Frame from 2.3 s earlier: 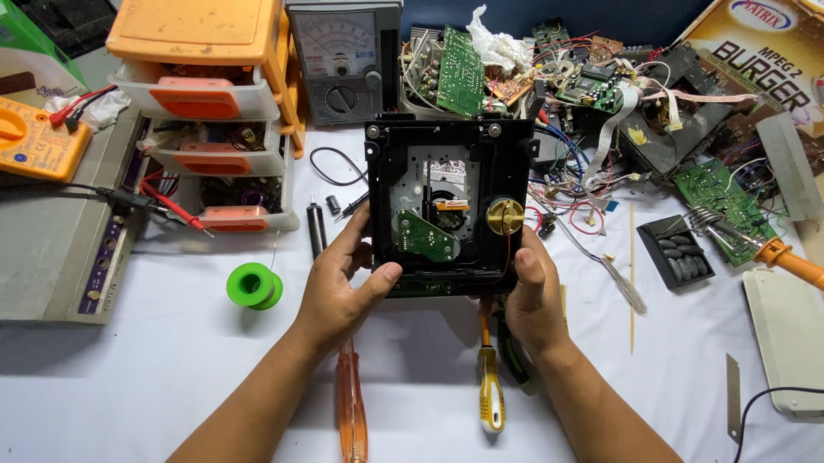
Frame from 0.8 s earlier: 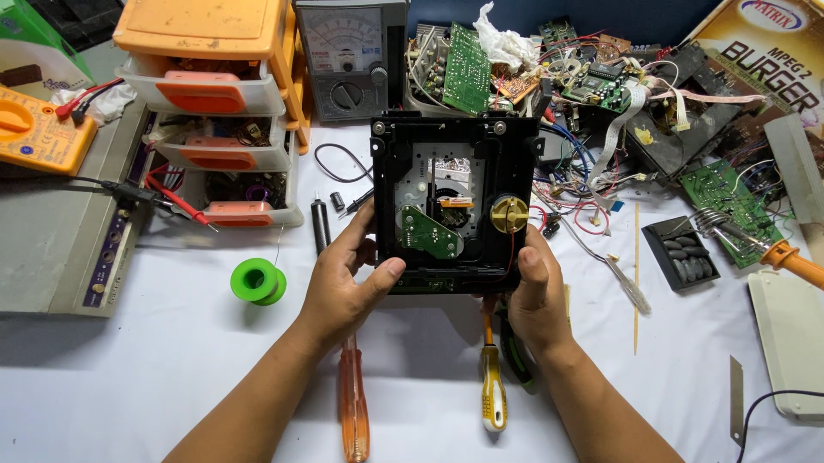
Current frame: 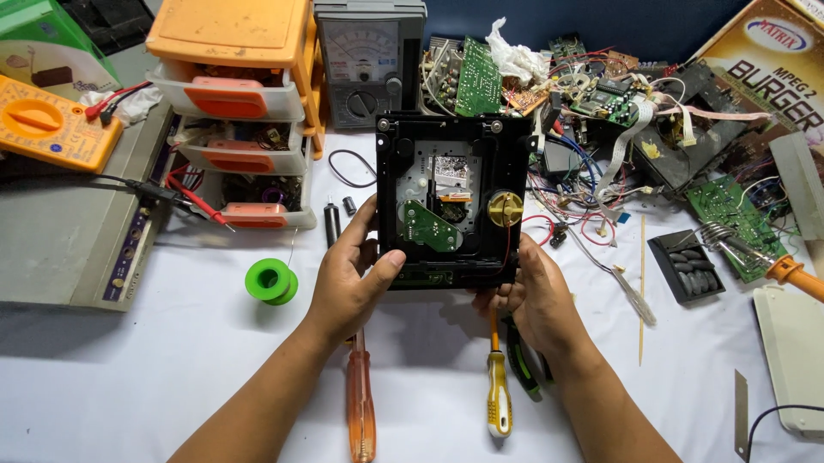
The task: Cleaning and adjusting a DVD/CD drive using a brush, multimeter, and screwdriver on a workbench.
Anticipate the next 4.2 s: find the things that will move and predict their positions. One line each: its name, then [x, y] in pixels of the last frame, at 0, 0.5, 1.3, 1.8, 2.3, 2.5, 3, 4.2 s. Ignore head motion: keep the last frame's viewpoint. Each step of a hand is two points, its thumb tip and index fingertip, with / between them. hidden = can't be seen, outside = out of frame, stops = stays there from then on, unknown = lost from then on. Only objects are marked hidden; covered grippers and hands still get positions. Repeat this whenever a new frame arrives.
black DVD drive mechanism: [452, 202] [450, 196] [441, 205] [456, 212] [470, 214] [473, 218] [474, 219] [453, 236]
left hand: [398, 256]/[384, 194] [399, 257]/[379, 187] [316, 224]/[339, 163] [351, 210]/[371, 184] [396, 234]/[389, 223] [399, 240]/[388, 222] [409, 255]/[390, 232] [400, 263]/[387, 236]
right hand: [530, 244]/[489, 238] [509, 261]/[493, 232] [487, 277]/[541, 222] [530, 254]/[526, 228] [542, 231]/[585, 183] [532, 243]/[564, 182] [552, 232]/[560, 192] [531, 208]/[523, 191]

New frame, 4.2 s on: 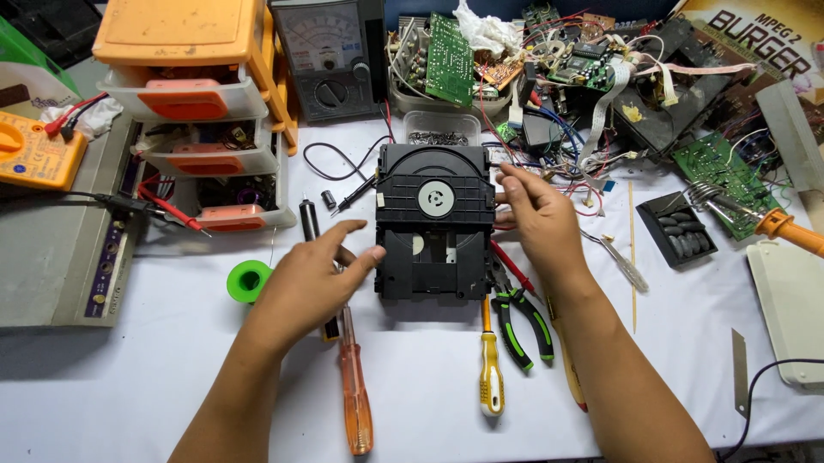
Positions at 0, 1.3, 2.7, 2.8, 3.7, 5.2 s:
wooden-handled paintbrush: [563, 345] [563, 345] [613, 143] [563, 131] [585, 52] [554, 88]
left hand: [375, 253]/[363, 227] [327, 216]/[302, 152] [450, 278]/[457, 217] stops
right hand: [506, 185]/[498, 168] [576, 189]/[632, 120] [635, 129]/[652, 119] [575, 113]/[580, 109] [594, 37]/[601, 37] [565, 62]/[573, 56]

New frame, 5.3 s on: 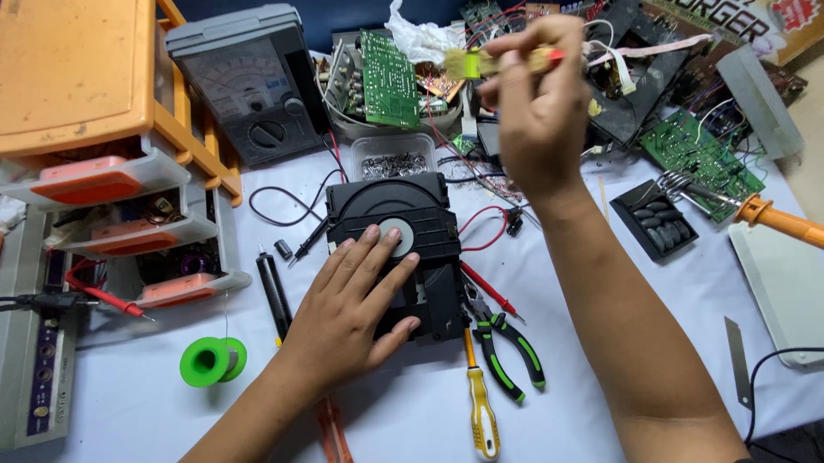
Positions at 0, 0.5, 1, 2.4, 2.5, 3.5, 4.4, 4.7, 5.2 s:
wooden-handled paintbrush: [502, 63] [571, 80] [581, 165] hidden hidden [542, 255] stops
left hand: [418, 320]/[417, 256] [416, 320]/[415, 255] [414, 320]/[414, 258] [337, 214]/[338, 201] [341, 211]/[346, 204] [331, 201]/[335, 199] [342, 203]/[345, 204] stops
right hand: [514, 53]/[519, 50] [608, 63]/[588, 59] [612, 70]/[594, 72] [438, 200]/[433, 188] [437, 199]/[432, 190] [434, 195]/[432, 194] [431, 195]/[432, 196] [434, 177]/[433, 192] [424, 194]/[432, 190]

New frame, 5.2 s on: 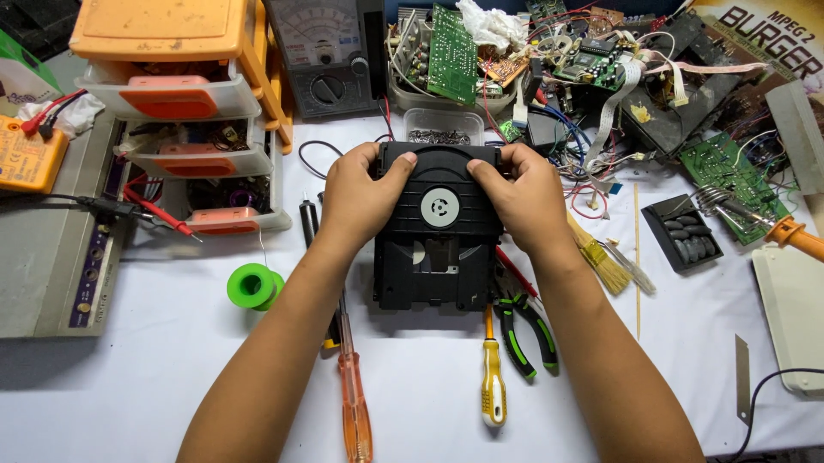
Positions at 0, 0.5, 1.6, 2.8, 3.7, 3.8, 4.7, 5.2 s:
black DVD drive mechanism: [438, 228] [443, 221] [442, 215] [440, 212] [434, 210] [435, 210] [440, 218] [443, 211]
left hand: [405, 156]/[401, 161] [411, 148]/[406, 153] [409, 142]/[402, 148] [410, 141]/[404, 147] [408, 146]/[405, 138] [409, 147]/[408, 140] [374, 261]/[373, 235] [383, 294]/[376, 205]
right hand: [477, 165]/[484, 164] [484, 155]/[491, 159] [485, 148]/[489, 148] [481, 146]/[483, 147] [482, 142]/[472, 134] [487, 144]/[489, 132] [503, 306]/[499, 286] [496, 284]/[496, 283]

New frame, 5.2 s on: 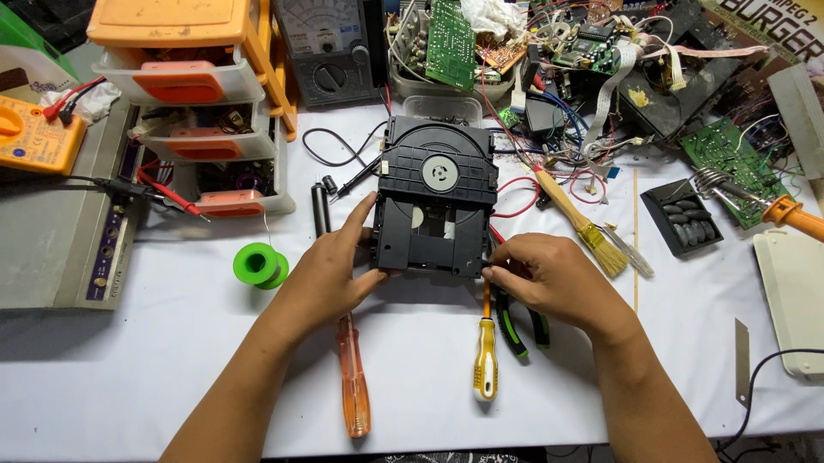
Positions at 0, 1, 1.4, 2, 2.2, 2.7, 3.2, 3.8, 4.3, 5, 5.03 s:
black DVD drive mechanism: [436, 197] [438, 186] [435, 183] [433, 181] [432, 181] [439, 168] [440, 166] [440, 167] [436, 170] [428, 179] [427, 180]
left hand: [379, 279]/[372, 192] [394, 235]/[368, 194] [388, 229]/[368, 194] [387, 221]/[364, 189] [384, 218]/[362, 186] [385, 233]/[367, 174] [386, 239]/[364, 176] [384, 238]/[366, 174] [382, 236]/[364, 179] [385, 248]/[360, 198] [384, 248]/[360, 199]
right hand: [489, 268]/[489, 268] [491, 236]/[501, 188] [486, 228]/[495, 190] [487, 222]/[493, 192] [485, 224]/[492, 193] [524, 208]/[521, 165] [523, 213]/[527, 165] [518, 216]/[524, 169] [513, 223]/[518, 173] [494, 245]/[509, 182] [494, 246]/[508, 183]

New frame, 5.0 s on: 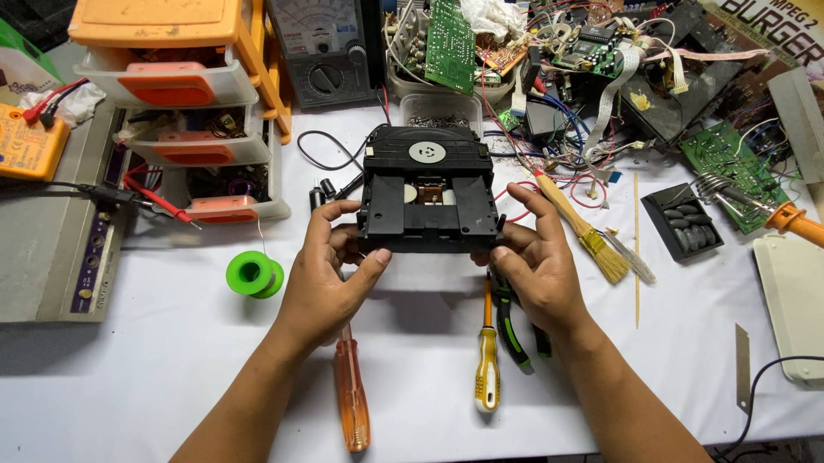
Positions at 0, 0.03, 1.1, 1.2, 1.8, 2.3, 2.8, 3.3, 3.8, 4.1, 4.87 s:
left hand: [384, 260]/[358, 207] [383, 260]/[358, 208] [374, 224]/[365, 189] [375, 224]/[366, 185] [376, 230]/[345, 176] [376, 231]/[365, 188] [373, 229]/[366, 189] [371, 230]/[365, 189] [371, 227]/[356, 185] [374, 231]/[345, 184] [386, 239]/[351, 191]
right hand: [496, 255]/[511, 190] [496, 256]/[510, 191] [513, 212]/[506, 187] [523, 208]/[510, 182] [515, 217]/[522, 177] [514, 220]/[516, 191] [514, 221]/[519, 193] [514, 223]/[531, 186] [514, 223]/[525, 190] [513, 225]/[530, 184] [472, 251]/[485, 194]

